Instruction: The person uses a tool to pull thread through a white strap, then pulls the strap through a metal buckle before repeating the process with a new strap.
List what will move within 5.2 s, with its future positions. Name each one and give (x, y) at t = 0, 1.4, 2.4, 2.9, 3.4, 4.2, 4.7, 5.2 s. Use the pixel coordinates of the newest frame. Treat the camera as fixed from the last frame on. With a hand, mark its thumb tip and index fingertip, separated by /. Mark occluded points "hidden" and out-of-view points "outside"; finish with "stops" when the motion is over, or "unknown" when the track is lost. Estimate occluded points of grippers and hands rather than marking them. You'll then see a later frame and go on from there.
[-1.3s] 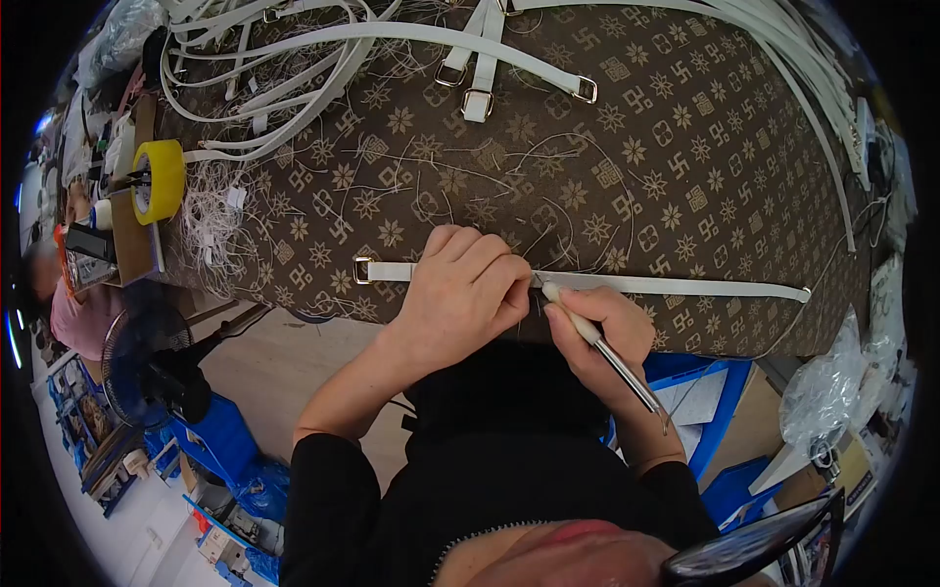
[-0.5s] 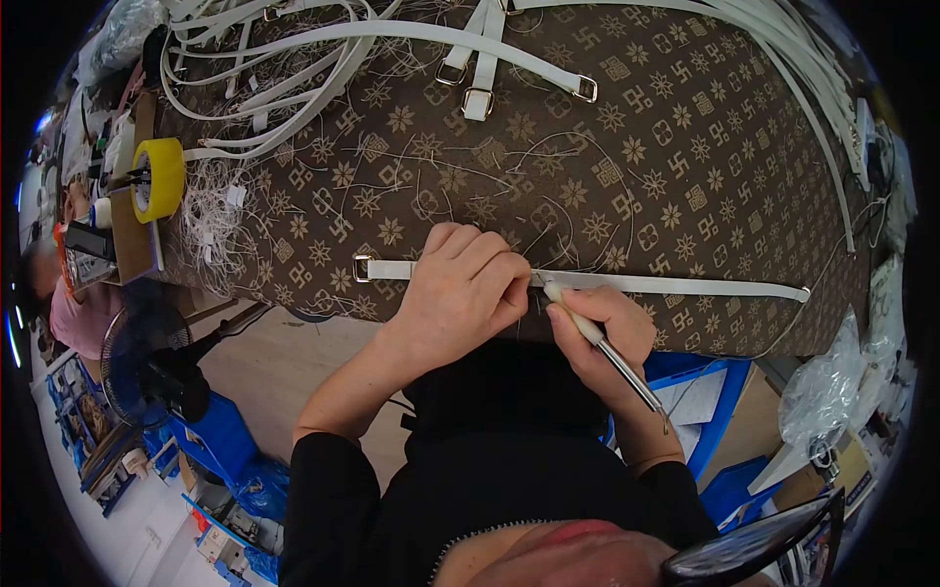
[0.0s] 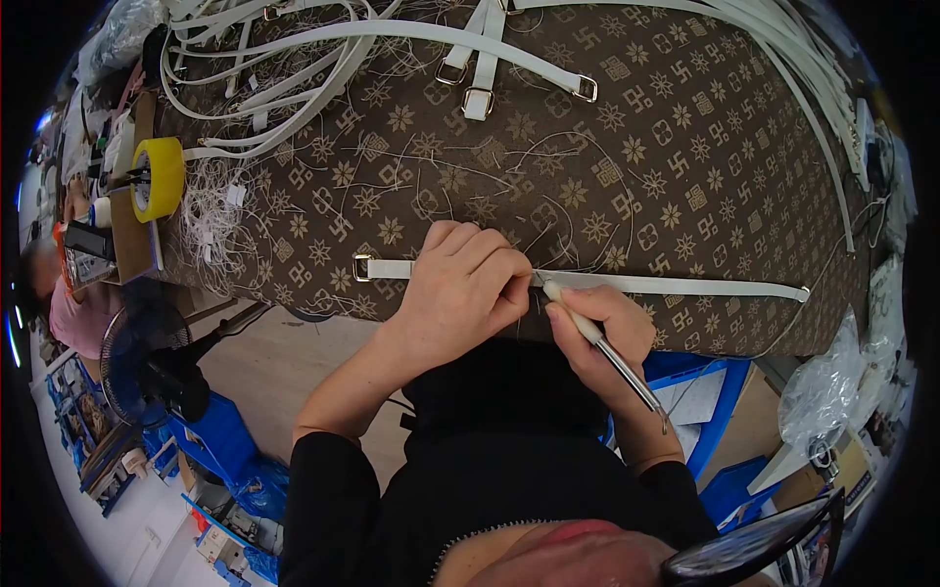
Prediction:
left hand: (508, 275)/(519, 270) (480, 271)/(476, 262) (509, 275)/(517, 273) (507, 274)/(519, 272) (506, 273)/(518, 275) (508, 275)/(516, 274) (506, 275)/(517, 274) (471, 257)/(466, 244)

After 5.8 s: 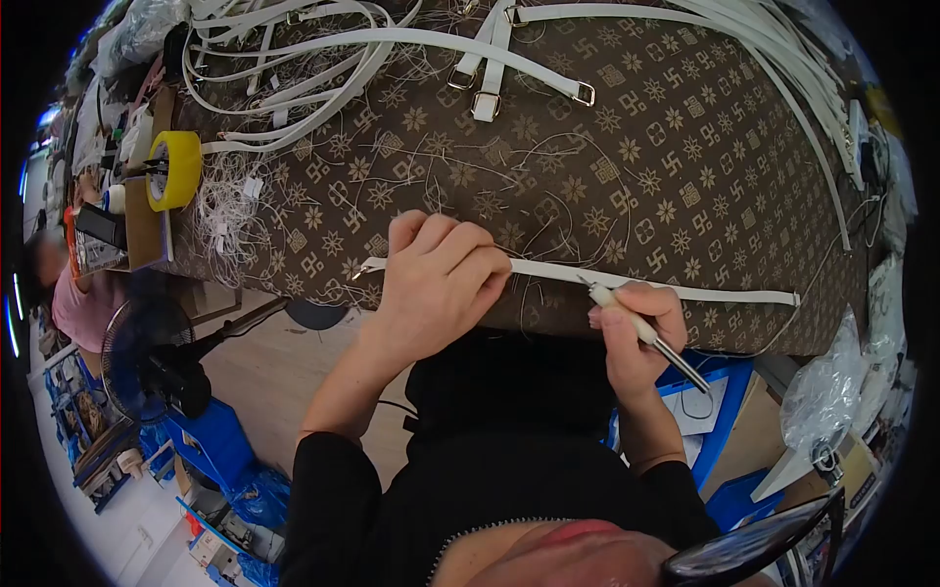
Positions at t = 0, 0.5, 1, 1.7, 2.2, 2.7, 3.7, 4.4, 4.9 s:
white-tipped metal awl tool: (651, 336) (647, 320) (644, 320) (615, 338) (605, 337) stops
left hand: (495, 274)/(501, 264) (509, 289)/(516, 262) (517, 281)/(513, 268) (509, 284)/(518, 276) stops
right hand: (589, 311)/(611, 293) (594, 293)/(606, 271) (587, 293)/(604, 273) (562, 309)/(576, 301) (555, 309)/(567, 300) stops

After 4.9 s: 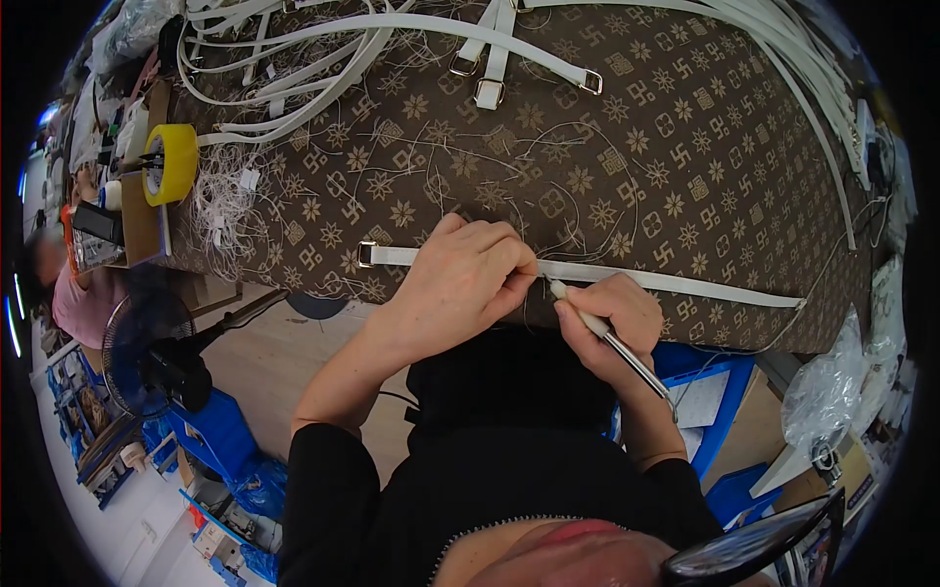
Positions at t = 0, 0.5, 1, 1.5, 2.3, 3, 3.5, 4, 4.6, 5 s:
white-tipped metal awl tool: (608, 335) (608, 335) (607, 335) (625, 332) (610, 334) (651, 324) (671, 314) hidden (758, 246) (733, 285)
white strap with metal buckles: (585, 273) (585, 273) (586, 272) (588, 270) (588, 269) (585, 262) (585, 256) (722, 37) (753, 46) (753, 46)
white strap with metal buckles: (425, 22) (425, 22) (425, 22) (425, 22) (425, 22) (425, 22) (425, 22) (425, 22) (338, 69) (404, 153)
left hand: (518, 277)/(520, 272) (517, 278)/(520, 271) (517, 277)/(521, 271) (516, 277)/(517, 271) (517, 276)/(517, 269) (427, 255)/(419, 206) (424, 343)/(407, 332) outside (493, 99)/(461, 84) (648, 290)/(615, 258)
right hand: (559, 304)/(568, 294) (557, 304)/(566, 294) (558, 304)/(568, 294) (566, 305)/(583, 295) (557, 304)/(569, 294) (619, 303)/(626, 279) (653, 262)/(659, 241) unknown

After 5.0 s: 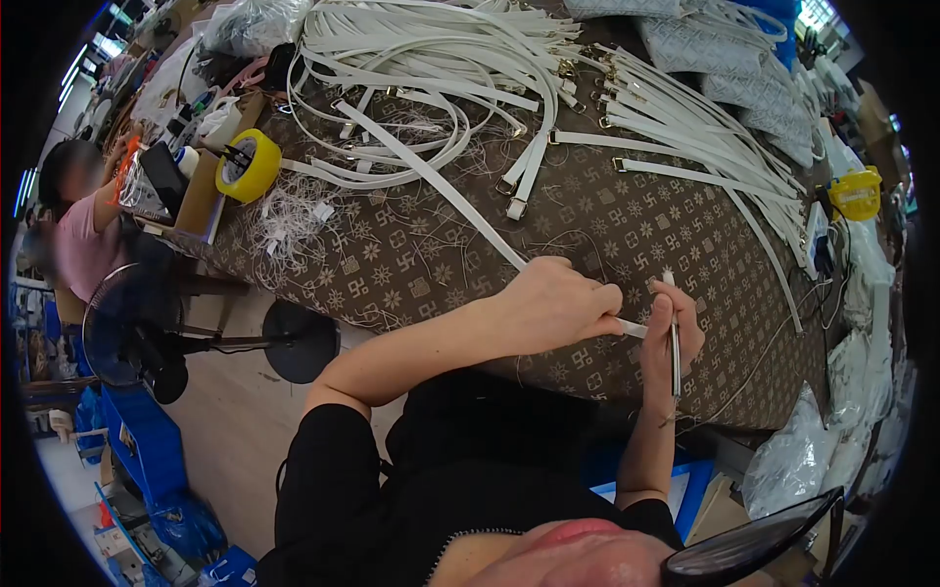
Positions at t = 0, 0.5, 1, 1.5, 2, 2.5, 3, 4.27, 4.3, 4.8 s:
white-tipped metal awl tool: (674, 338) (749, 370) (700, 356) (636, 339) (641, 334) (593, 373) (598, 373) hidden hidden (583, 371)
white strap with metal buckles: (477, 220) (607, 296) (582, 302) (578, 302) (579, 300) (570, 304) stops
left hand: (612, 333)/(590, 312) (399, 264)/(394, 253) (471, 310)/(481, 296) (470, 317)/(483, 297) (519, 324)/(527, 314) (521, 328)/(527, 315) (521, 330)/(529, 314) stops
right hand: (660, 294)/(660, 283) (744, 327)/(748, 322) (690, 325)/(684, 311) (619, 312)/(606, 297) (643, 324)/(618, 294) (554, 354)/(567, 336) (558, 354)/(571, 338) unknown

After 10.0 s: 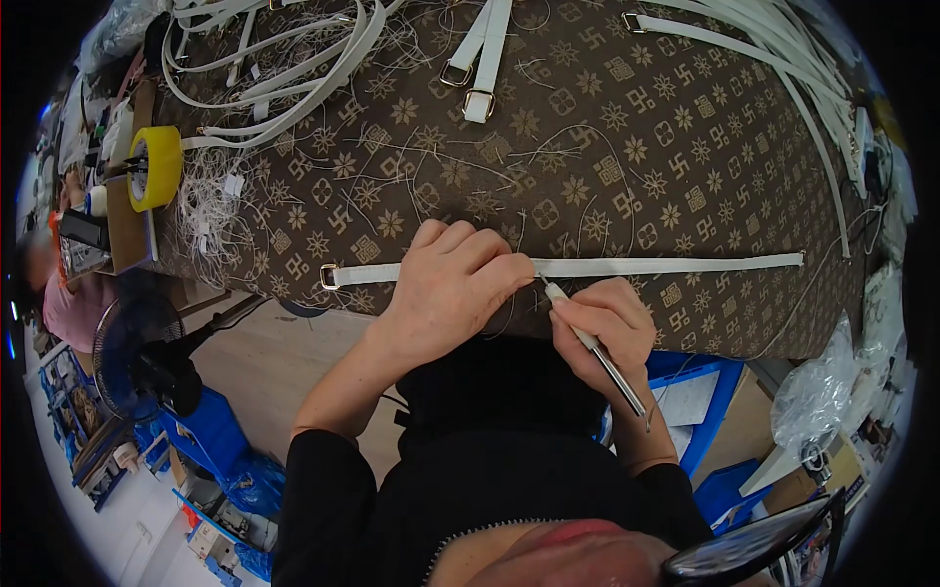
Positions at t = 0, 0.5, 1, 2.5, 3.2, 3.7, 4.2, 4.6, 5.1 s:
white-tipped metal awl tool: (595, 348) (628, 346) (652, 344) (619, 328) (610, 332) (609, 333) (612, 334) (606, 336) (604, 335)
left hand: (517, 280)/(523, 270) (499, 276)/(496, 246) (494, 269)/(500, 259) (510, 259)/(520, 255) (504, 270)/(514, 256) (506, 266)/(515, 260) (506, 266)/(520, 264) stops
right hand: (555, 312)/(556, 302) (578, 314)/(595, 302) (604, 311)/(623, 294) (566, 295)/(582, 279) (558, 299)/(570, 283) (557, 298)/(571, 282) (560, 300)/(575, 285) (555, 305)/(570, 287) (554, 302)/(567, 286)

